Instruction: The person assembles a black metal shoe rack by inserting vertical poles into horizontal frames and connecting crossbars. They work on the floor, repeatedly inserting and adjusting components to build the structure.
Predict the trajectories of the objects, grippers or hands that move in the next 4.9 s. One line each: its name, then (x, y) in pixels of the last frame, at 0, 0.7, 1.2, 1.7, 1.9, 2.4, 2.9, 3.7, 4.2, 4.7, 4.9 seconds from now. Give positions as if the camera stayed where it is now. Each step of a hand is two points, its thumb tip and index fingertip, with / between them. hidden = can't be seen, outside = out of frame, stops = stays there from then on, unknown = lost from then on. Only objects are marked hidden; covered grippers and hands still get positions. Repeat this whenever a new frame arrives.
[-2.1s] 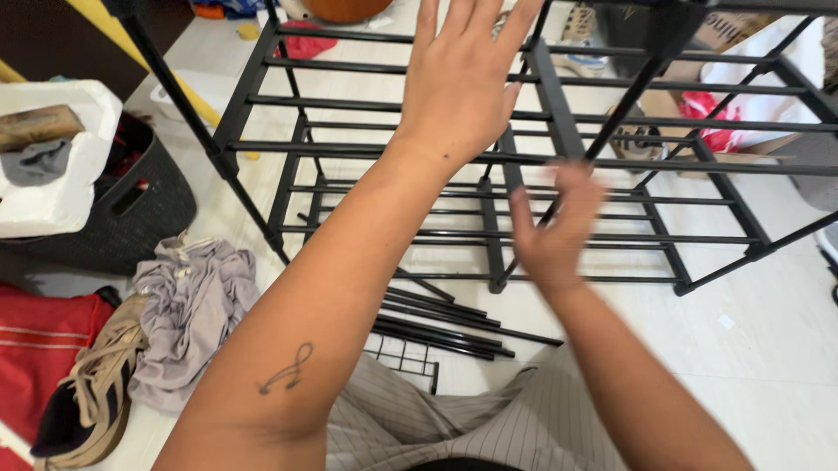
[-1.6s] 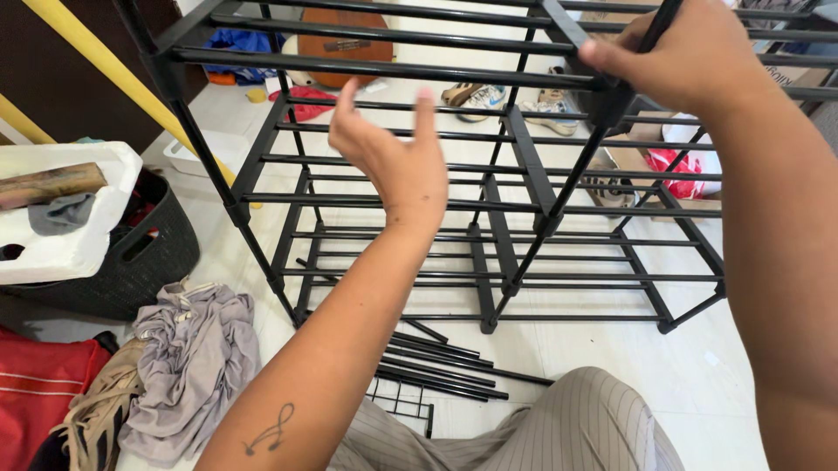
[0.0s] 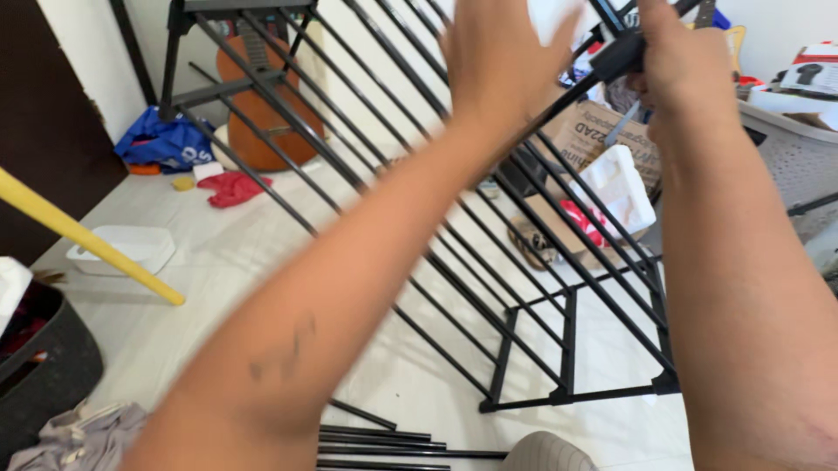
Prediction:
black metal shoe rack: (498, 183) (466, 174) (450, 181) (448, 211) (448, 220) (434, 214) (421, 227) (399, 237) (395, 229) (392, 241) (392, 241)
left hand: (590, 78)/outside (482, 349)/(450, 299) (464, 248)/(423, 249) (410, 244)/(363, 228) (460, 277)/(418, 245) (435, 264)/(422, 229) (477, 278)/(488, 254) (310, 268)/(308, 236) (328, 284)/(320, 250) (340, 389)/(307, 347) (329, 433)/(311, 394)
right hand: outside/(640, 50) outside/(579, 46) (526, 39)/(531, 79) unknown

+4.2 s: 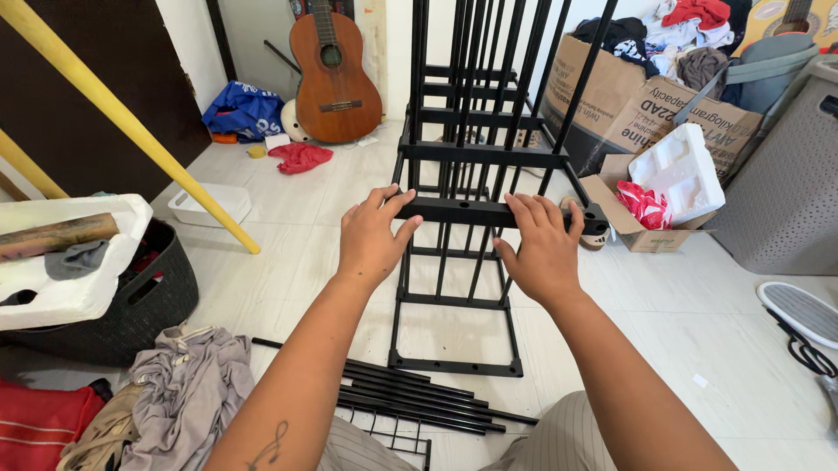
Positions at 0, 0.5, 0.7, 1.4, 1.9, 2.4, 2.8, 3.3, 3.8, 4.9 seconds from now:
black metal shoe rack: (478, 177) (473, 188) (473, 188) (473, 188) (473, 188) (473, 188) (473, 188) (473, 188) (478, 194) (482, 190)
black metal rod: hidden hidden hidden hidden hidden (421, 370) (473, 301) (577, 276) (562, 291) (568, 285)
left hand: (418, 220)/(412, 192) (418, 315)/(392, 277) (402, 357)/(387, 324) (398, 390)/(386, 376) (396, 395)/(386, 382) (404, 359)/(370, 329) (477, 286)/(468, 264) (535, 235)/(524, 197) (527, 241)/(515, 201) (582, 245)/(571, 232)
right hand: (497, 241)/(510, 196) (442, 374)/(437, 348) (436, 431)/(421, 403) (449, 446)/(441, 434) (461, 450)/(452, 432) (466, 401)/(462, 395) (483, 362)/(484, 356) (549, 293)/(542, 319) (541, 307)/(538, 336) (537, 307)/(536, 332)

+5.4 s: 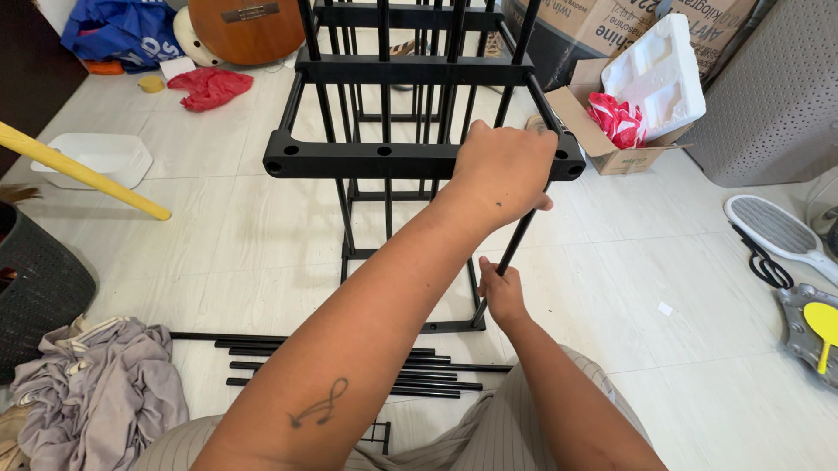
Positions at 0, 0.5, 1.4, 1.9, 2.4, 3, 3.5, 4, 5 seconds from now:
black metal rod: hidden hidden hidden hidden (384, 333) (526, 350) (516, 306) (496, 260) (460, 250)
left hand: (544, 209)/(536, 165) (537, 208)/(540, 164) (456, 114)/(400, 167) (454, 129)/(407, 162) (456, 131)/(410, 158) (457, 134)/(413, 158) (457, 135)/(415, 159) (463, 124)/(422, 146) (465, 207)/(450, 178)
right hand: (483, 258)/(485, 288) (478, 287)/(489, 294) (426, 375)/(413, 357) (430, 365)/(417, 353) (421, 335)/(440, 343) (435, 304)/(437, 315) (440, 303)/(441, 326) (432, 296)/(433, 313) (423, 292)/(424, 305)

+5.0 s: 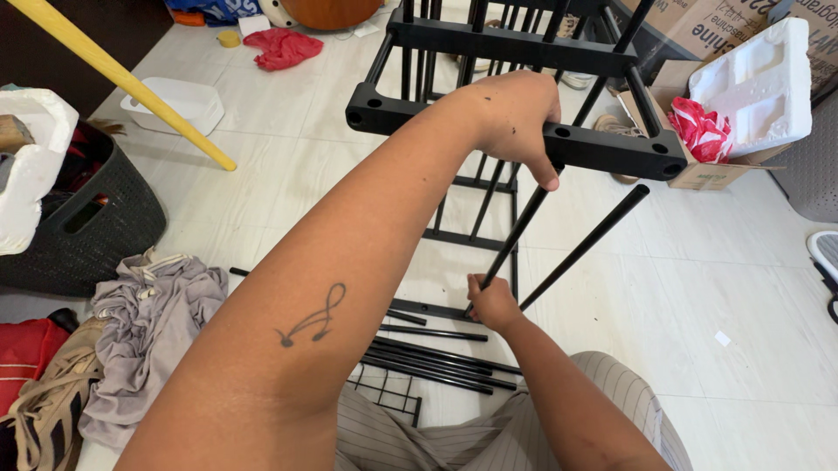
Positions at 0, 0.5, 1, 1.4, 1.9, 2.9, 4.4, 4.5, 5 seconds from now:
black metal shoe rack: (495, 107) (493, 109) (492, 107) (491, 108) (491, 113) (476, 114) stops
left hand: (544, 192)/(530, 159) (539, 187)/(520, 164) (592, 169)/(545, 145) (618, 137)/(553, 138) (629, 148)/(576, 136) (389, 341)/(378, 313) (448, 250)/(446, 214) (451, 253)/(449, 219) (456, 248)/(453, 221)
right hand: (467, 277)/(466, 289) (468, 277)/(467, 293) (465, 280)/(465, 296) (472, 257)/(486, 265) (474, 256)/(491, 277) (414, 382)/(411, 347) (436, 244)/(428, 267) (436, 245)/(429, 265) (425, 242)/(421, 249)

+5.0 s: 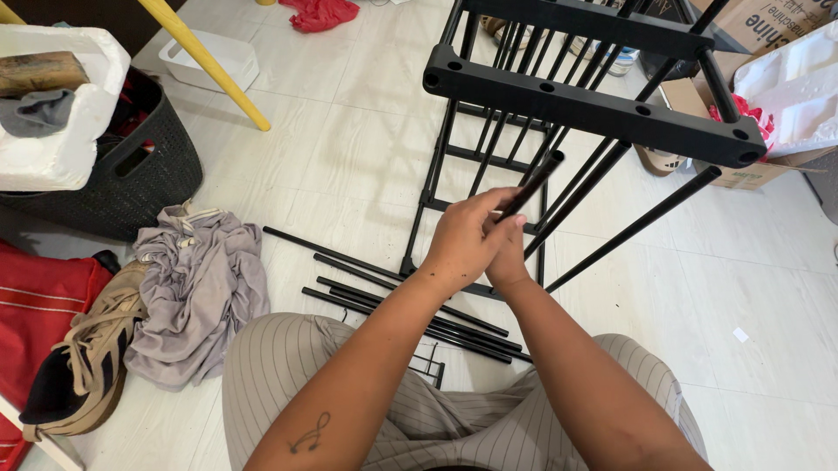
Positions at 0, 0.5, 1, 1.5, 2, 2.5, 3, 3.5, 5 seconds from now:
black metal rod: hidden hidden hidden hidden (432, 323) (375, 247) (394, 212) (405, 207) (439, 187)
left hand: (523, 219)/(521, 193) (521, 196)/(523, 181) (516, 194)/(506, 175) (512, 205)/(501, 176) (415, 286)/(403, 263) (364, 243)/(344, 230) (411, 206)/(410, 193) (422, 208)/(421, 195) (469, 168)/(444, 195)
right hand: (477, 215)/(471, 222) (476, 210)/(468, 214) (500, 205)/(473, 216) (449, 290)/(461, 274) (458, 334)/(454, 321) (433, 304)/(438, 299) (408, 243)/(401, 226) (407, 244)/(399, 222) (405, 235)/(411, 211)

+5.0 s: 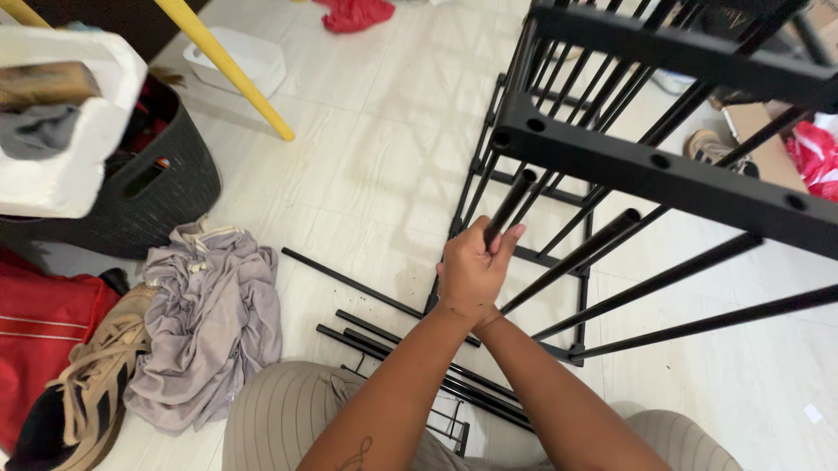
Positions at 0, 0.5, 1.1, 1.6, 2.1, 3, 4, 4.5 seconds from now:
black metal rod: (482, 242) (482, 253) (489, 285) (489, 285) (489, 285) (489, 285) (494, 297) (500, 299)
left hand: (520, 227)/(489, 255) (514, 241)/(481, 258) (542, 207)/(510, 89) (538, 196)/(536, 116) (532, 192)/(533, 119) (531, 212)/(531, 129) (539, 209)/(537, 135) (551, 206)/(529, 128)
right hand: (434, 281)/(442, 253) (472, 325)/(490, 292) (622, 231)/(656, 160) (625, 225)/(667, 178) (623, 225)/(670, 176) (620, 236)/(675, 174) (626, 230)/(706, 200) (630, 229)/(713, 204)

